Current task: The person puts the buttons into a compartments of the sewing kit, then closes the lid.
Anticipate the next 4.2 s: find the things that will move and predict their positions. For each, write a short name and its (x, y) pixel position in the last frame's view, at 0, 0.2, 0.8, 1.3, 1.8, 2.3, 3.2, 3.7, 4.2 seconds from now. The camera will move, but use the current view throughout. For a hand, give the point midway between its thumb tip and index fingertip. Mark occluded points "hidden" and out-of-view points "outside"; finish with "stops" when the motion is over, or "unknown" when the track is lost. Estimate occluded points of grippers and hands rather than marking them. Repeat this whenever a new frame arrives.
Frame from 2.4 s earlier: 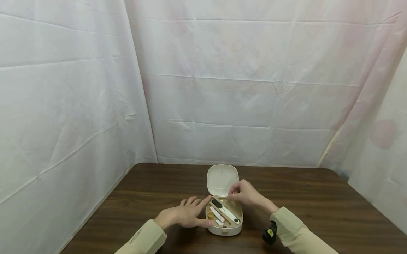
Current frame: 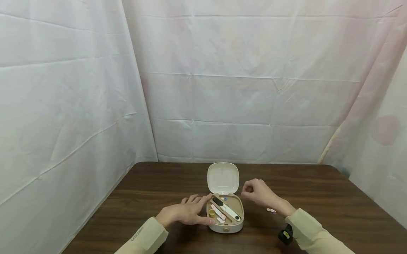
small pink button: (268, 210) (268, 210) hidden hidden hidden hidden (246, 196) (237, 195) (230, 196)
right hand: (243, 196) (251, 199) (268, 213) (268, 212) (269, 213) (267, 210) (247, 198) (238, 198) (231, 200)

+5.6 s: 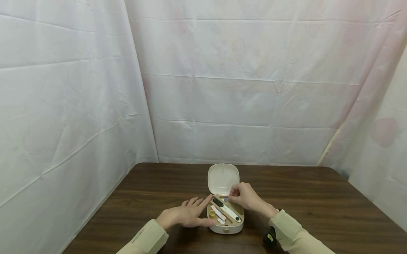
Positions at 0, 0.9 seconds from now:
right hand: (229, 201) (253, 200)

